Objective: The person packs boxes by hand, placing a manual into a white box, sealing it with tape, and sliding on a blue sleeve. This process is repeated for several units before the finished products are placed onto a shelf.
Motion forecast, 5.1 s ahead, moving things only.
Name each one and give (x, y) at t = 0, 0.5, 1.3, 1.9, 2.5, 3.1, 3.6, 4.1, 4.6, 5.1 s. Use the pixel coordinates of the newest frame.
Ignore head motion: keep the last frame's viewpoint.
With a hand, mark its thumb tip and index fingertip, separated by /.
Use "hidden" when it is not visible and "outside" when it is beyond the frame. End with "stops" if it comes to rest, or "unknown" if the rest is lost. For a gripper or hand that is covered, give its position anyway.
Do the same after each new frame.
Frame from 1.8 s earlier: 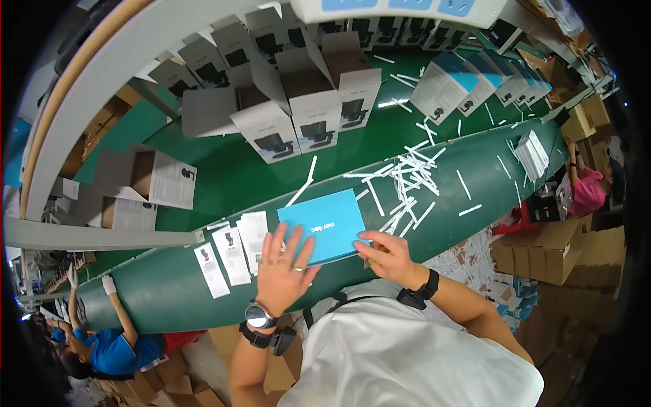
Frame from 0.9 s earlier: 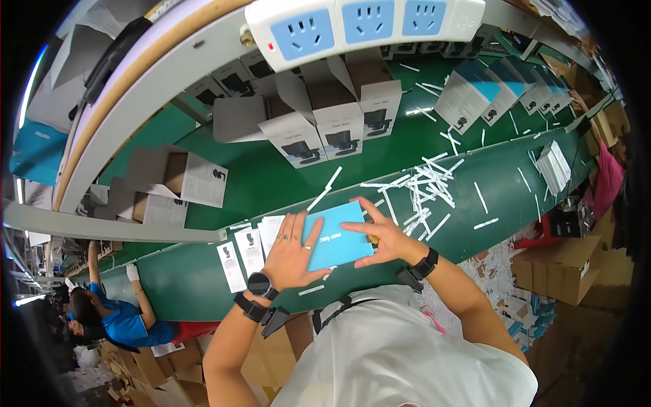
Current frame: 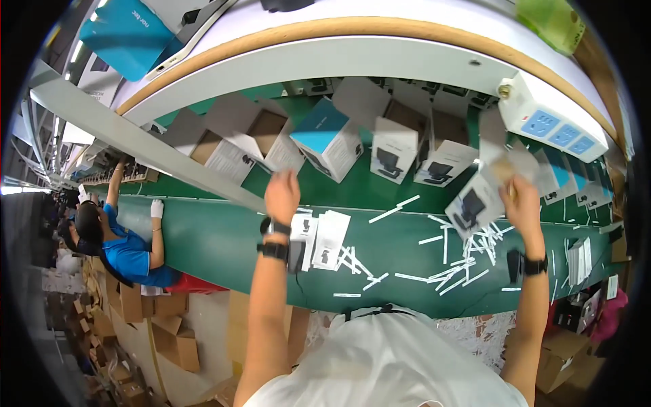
white product box with blue lid: (482, 195) (421, 256) (412, 264) (403, 259) (408, 260) (399, 257) (398, 261) (390, 259) (383, 263) (376, 263)
folded white paper manual: (277, 242) (266, 238) (385, 276) hidden hidden hidden hidden hidden hidden hidden
left hand: (294, 178)/(290, 170) (262, 242)/(254, 243) (383, 260)/(375, 263) (379, 258)/(370, 232) unknown
right hand: (501, 189)/(509, 189) (380, 260)/(388, 249) (435, 312)/(436, 309) (415, 297)/(428, 270) (446, 263)/(452, 261) (387, 240)/(395, 237) (470, 210)/(468, 200) (385, 241)/(389, 231) (439, 214)/(414, 225) (367, 278)/(374, 275)

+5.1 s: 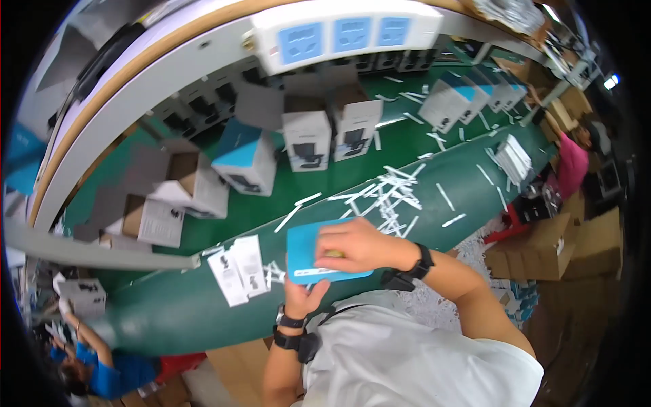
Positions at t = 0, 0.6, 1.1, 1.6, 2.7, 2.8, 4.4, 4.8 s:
white product box with blue lid: (325, 251) (312, 257) (313, 251) (313, 256) (307, 250) (309, 248) (396, 185) (426, 105)
left hand: (324, 281)/(313, 257) (306, 279)/(287, 249) (304, 280)/(296, 265) (306, 291)/(297, 272) (296, 292)/(305, 274) (298, 292)/(306, 272) (331, 233)/(330, 191) (312, 162)/(283, 145)
right hand: (323, 268)/(328, 262) (345, 227)/(342, 233) (345, 278)/(342, 258) (346, 282)/(343, 268) (344, 281)/(337, 268) (342, 283)/(336, 268) (406, 213)/(418, 175) (424, 101)/(443, 93)

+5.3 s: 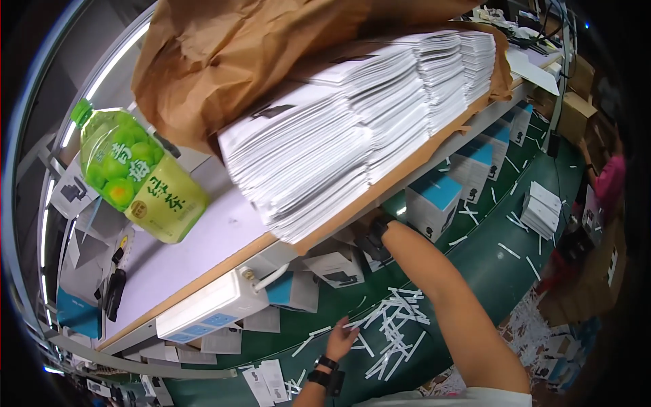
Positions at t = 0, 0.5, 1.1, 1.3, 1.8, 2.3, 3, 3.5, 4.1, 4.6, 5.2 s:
white product box with blue lid: (334, 265) (334, 265) (353, 259) (357, 269) (472, 276) (459, 288) stops
white product box with blue lid: (374, 252) (383, 246) (393, 238) (390, 230) (495, 240) stops
stack of white manuals: (539, 219) (539, 219) (539, 219) (539, 219) (539, 219) (539, 219) (539, 225) (536, 229) (518, 288) (429, 379) outside
left hand: (361, 329)/(350, 316) (344, 356)/(339, 349) (350, 269)/(337, 258) (358, 282)/(349, 269) (464, 310)/(454, 300) (466, 329)/(457, 316) (537, 222)/(533, 228) (535, 228)/(523, 237) (507, 298)/(504, 297) (438, 395)/(418, 382) outside
right hand: (336, 204)/(337, 186) (336, 219)/(336, 204) (402, 239)/(398, 218) (407, 251)/(406, 226) (496, 258)/(498, 244) (540, 269)/(538, 275) (544, 235)/(543, 239) (543, 243)/(539, 256) (529, 287)/(520, 282) (436, 383)/(430, 368) outside/(264, 406)

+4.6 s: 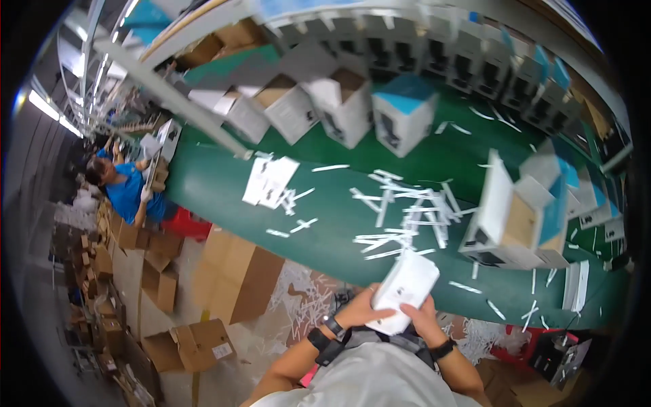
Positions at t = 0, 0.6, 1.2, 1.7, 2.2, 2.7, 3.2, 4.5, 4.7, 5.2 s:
few loose white manuals: (270, 181) (270, 181) (270, 181) (270, 181) (270, 181) (270, 181) (270, 181) (279, 180) (276, 180) (239, 165)
stack of white manuals: (404, 292) (224, 188) (226, 170) stops
stack of white manuals: (576, 286) (576, 286) (576, 286) (573, 285) (563, 287) (551, 302) (405, 298) (245, 173) (244, 173) (233, 177)
left hand: (394, 316)/(390, 288) (221, 208)/(226, 204) (266, 189)/(264, 186) (481, 322)/(484, 305) (568, 289)/(549, 288) (554, 307)/(536, 290) (364, 318)/(359, 299) (240, 186)/(249, 193) (239, 196)/(248, 203) (219, 202)/(216, 201)
right hand: (401, 304)/(409, 286) (236, 215)/(250, 201) (455, 324)/(454, 320) (573, 281)/(578, 277) (569, 280)/(562, 287) (554, 299)/(544, 296) (402, 301)/(394, 294) (284, 178)/(298, 183) (275, 181)/(292, 183) (240, 169)/(247, 167)

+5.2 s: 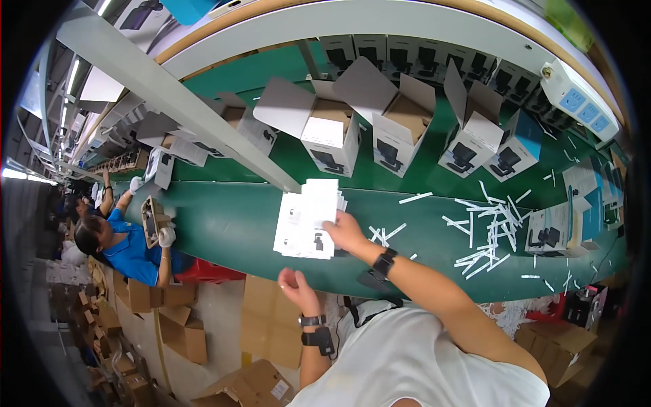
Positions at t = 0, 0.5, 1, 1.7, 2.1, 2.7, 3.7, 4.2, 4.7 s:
white product box with blue lid: (471, 139) (471, 139) (469, 140) (461, 269) (446, 254) (420, 246) (411, 238) (409, 240) (403, 238)
few loose white manuals: (319, 217) (297, 223) stops
folded white paper manual: hidden (287, 226) (261, 234) (414, 239) (404, 262) (387, 247) hidden hidden hidden
left hand: (300, 267)/(289, 264) (304, 245)/(300, 238) (285, 240)/(279, 231) (422, 255)/(425, 239) (414, 267)/(414, 243) (384, 255)/(380, 251) (412, 275)/(424, 248) (408, 273)/(421, 250) (406, 272)/(415, 250)
right hand: (325, 221)/(327, 216) (470, 194)/(468, 189) (481, 156)/(485, 153) (452, 314)/(453, 300) (467, 260)/(467, 255) (435, 271)/(443, 247) (458, 240)/(456, 234) (450, 231)/(454, 229) (415, 239)/(421, 237)

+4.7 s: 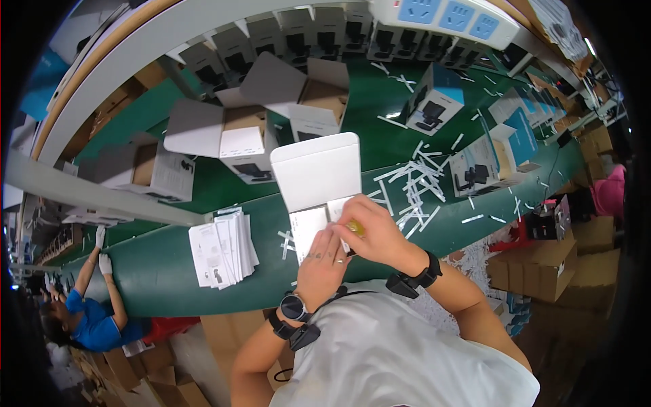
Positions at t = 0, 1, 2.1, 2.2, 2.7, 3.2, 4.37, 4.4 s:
white product box with blue lid: (328, 228) (324, 231) (311, 240) (310, 241) (303, 241) (300, 236) (365, 218) (381, 205)
left hand: (346, 258)/(345, 235) (330, 262)/(341, 234) (313, 274)/(310, 263) (314, 275)/(311, 265) (299, 271)/(269, 244) (294, 274)/(287, 253) (306, 255)/(311, 206) (307, 230)/(314, 183)
right hand: (340, 225)/(346, 221) (339, 184)/(336, 185) (304, 261)/(307, 252) (303, 265)/(306, 254) (386, 216)/(396, 184) (338, 262)/(335, 249) (374, 245)/(386, 202) (382, 229)/(400, 188)

